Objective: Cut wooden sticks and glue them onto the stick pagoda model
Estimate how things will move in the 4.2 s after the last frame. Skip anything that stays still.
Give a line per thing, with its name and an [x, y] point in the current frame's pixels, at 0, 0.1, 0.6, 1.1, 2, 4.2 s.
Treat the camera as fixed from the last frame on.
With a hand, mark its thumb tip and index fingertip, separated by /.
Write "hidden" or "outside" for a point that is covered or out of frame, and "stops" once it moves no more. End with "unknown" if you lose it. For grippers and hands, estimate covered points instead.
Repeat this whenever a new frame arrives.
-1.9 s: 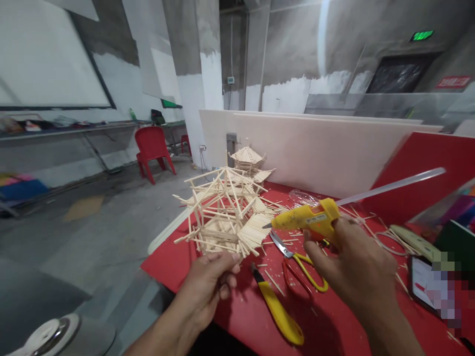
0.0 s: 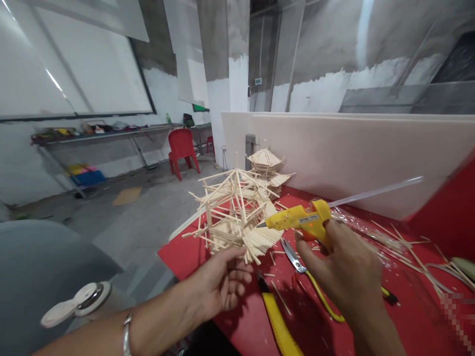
yellow hot glue gun: [307, 219] [307, 219] [306, 219] [305, 219] [310, 219] [380, 260]
left hand: [244, 249]/[250, 267] [245, 249]/[252, 267] [246, 253]/[253, 268] [247, 253]/[255, 271] [254, 273]/[247, 252] unknown
right hand: [301, 234]/[316, 238] [300, 234]/[316, 237] [300, 235]/[317, 241] [299, 235]/[317, 242] [302, 236]/[327, 247] [368, 278]/[392, 295]

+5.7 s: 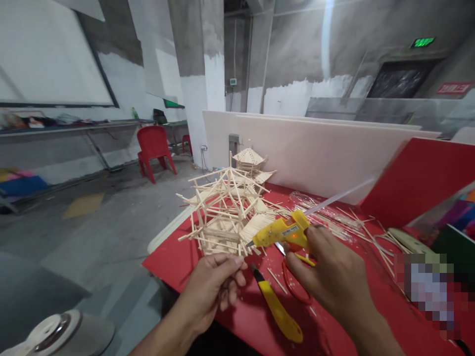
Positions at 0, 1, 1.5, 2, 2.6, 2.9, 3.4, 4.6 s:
yellow hot glue gun: [288, 230] [281, 229] [281, 228] [280, 228] [281, 228] [285, 229] [295, 221] [293, 222]
short wooden stick: [240, 251] [240, 250] [241, 249] [241, 250] [242, 252] [243, 254] [244, 247] [247, 245]
left hand: [246, 257]/[246, 270] [247, 256]/[243, 273] [248, 255]/[244, 272] [247, 256]/[243, 273] [249, 259]/[243, 277] [249, 263]/[241, 285] [252, 253]/[245, 268] [257, 252]/[245, 264]
right hand: [292, 245]/[302, 244] [291, 244]/[293, 240] [291, 242]/[292, 239] [291, 242]/[291, 237] [293, 243]/[293, 240] [295, 242]/[297, 245] [301, 235]/[309, 241] [298, 235]/[307, 240]

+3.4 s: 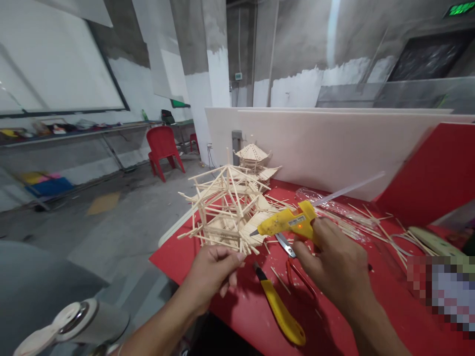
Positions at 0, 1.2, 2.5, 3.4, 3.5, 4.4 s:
left hand: [249, 253]/[243, 268] [254, 252]/[243, 263] [247, 259]/[242, 242] stops

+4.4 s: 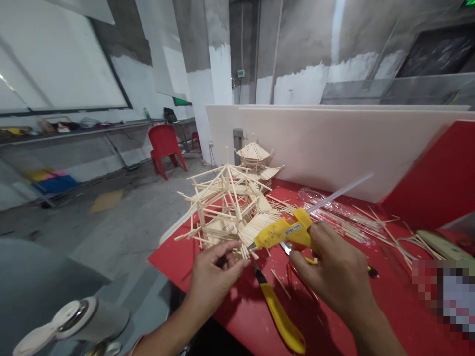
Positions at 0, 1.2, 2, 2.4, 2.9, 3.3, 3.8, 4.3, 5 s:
yellow hot glue gun: [290, 229] [379, 292] [381, 325] [374, 320] stops
yellow utility knife: [280, 313] [280, 313] [280, 313] [283, 308] [272, 301] stops
short wooden stick: hidden hidden hidden hidden hidden [272, 266] [248, 280] [263, 268] hidden
left hand: [246, 258]/[242, 245] [254, 290]/[255, 296] [282, 273]/[284, 281] [262, 270]/[265, 275] [270, 282]/[276, 283] [271, 272]/[269, 266] [250, 281]/[248, 291] [252, 273]/[252, 279] [278, 273]/[277, 273]
right hand: [299, 244]/[305, 246] [361, 307]/[387, 318] outside/[397, 349] [348, 298]/[340, 290] [264, 249]/[267, 241] [279, 276]/[278, 288] [252, 295]/[248, 306] [269, 279]/[269, 287] unknown

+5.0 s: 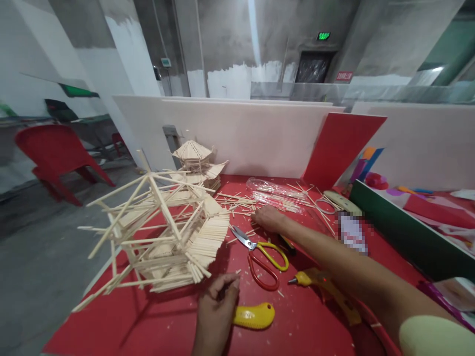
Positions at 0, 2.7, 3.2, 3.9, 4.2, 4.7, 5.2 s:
long wooden stick: hidden [236, 324] [220, 296] [226, 291] stops

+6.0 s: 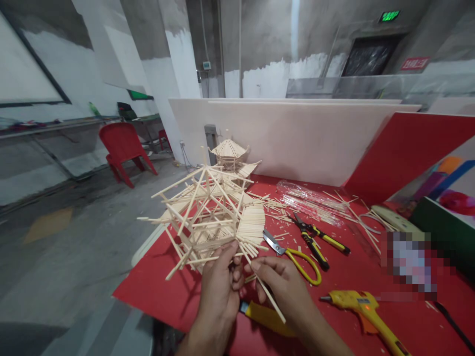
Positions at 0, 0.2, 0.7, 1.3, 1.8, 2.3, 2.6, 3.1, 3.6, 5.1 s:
long wooden stick: [260, 281] [261, 281] [260, 281] [261, 282] [261, 282] [260, 282] [260, 282] [250, 286] [245, 288] [245, 288]
left hand: [243, 241]/[234, 247] [242, 241]/[234, 247] [241, 240]/[234, 248] [241, 241]/[233, 248] [240, 240]/[234, 248] [240, 241]/[234, 248] [240, 241]/[233, 248] [233, 243]/[231, 251] [233, 244]/[229, 258] [233, 244]/[230, 254]
right hand: [249, 263]/[243, 277] [248, 261]/[242, 276] [248, 259]/[242, 274] [248, 259]/[243, 271] [248, 259]/[242, 270] [248, 260]/[242, 270] [247, 260]/[243, 270] [239, 264]/[232, 273] [234, 266]/[228, 276] [234, 264]/[231, 275]

